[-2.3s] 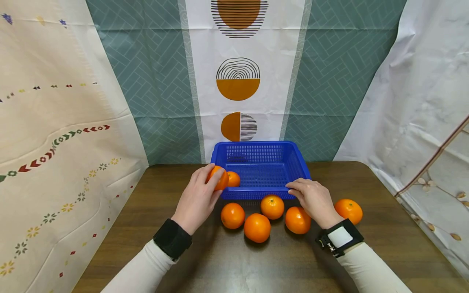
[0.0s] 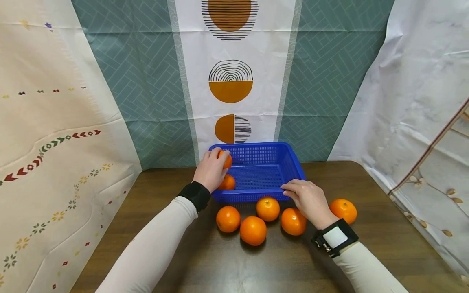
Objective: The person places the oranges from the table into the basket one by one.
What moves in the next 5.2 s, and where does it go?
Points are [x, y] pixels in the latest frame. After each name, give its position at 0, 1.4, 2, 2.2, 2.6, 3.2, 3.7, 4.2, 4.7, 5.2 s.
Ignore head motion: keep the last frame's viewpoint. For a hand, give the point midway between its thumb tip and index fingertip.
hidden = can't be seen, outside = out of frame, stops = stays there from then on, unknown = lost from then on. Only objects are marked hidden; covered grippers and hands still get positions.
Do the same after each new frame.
orange: [224, 160] [227, 160] [227, 162] [226, 163] [227, 164] [230, 169] [231, 168] [230, 169] [230, 170] [227, 172]
left hand: [226, 161] [229, 159] [231, 164] [231, 165] [231, 166] [232, 170] [232, 170] [232, 170] [234, 170] [235, 164]

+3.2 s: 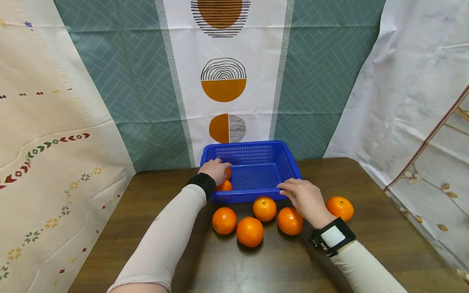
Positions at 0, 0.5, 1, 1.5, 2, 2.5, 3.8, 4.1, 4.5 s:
orange: [223, 172] [225, 171] [222, 173] [222, 173] [215, 179] stops
left hand: [227, 170] [227, 170] [227, 170] [229, 170] [230, 164] [229, 161] [233, 167] unknown

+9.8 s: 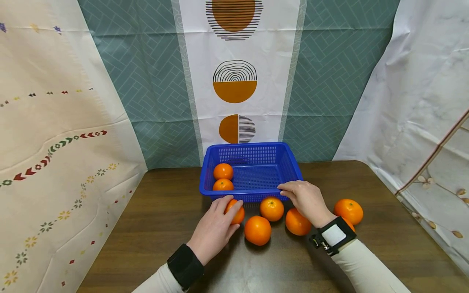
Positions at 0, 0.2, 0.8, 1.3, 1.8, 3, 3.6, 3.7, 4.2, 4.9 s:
orange: [233, 212] [233, 212] [233, 208] [234, 204] [235, 193] [238, 172] [240, 165] [240, 163] [241, 160] [245, 166]
left hand: [239, 215] [240, 214] [239, 212] [239, 206] [240, 195] [244, 173] [246, 165] [246, 164] [246, 160] [250, 165]

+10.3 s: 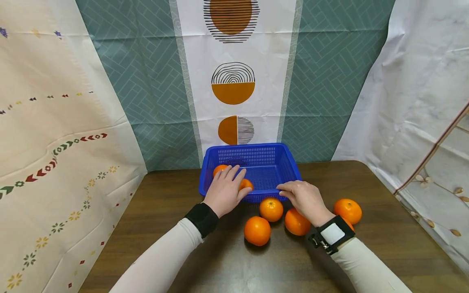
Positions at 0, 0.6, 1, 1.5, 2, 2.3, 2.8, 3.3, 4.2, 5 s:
left hand: [246, 180] [251, 187] [255, 195] [257, 202] [261, 214] [263, 217] [266, 223] [268, 227] [264, 232] [265, 233]

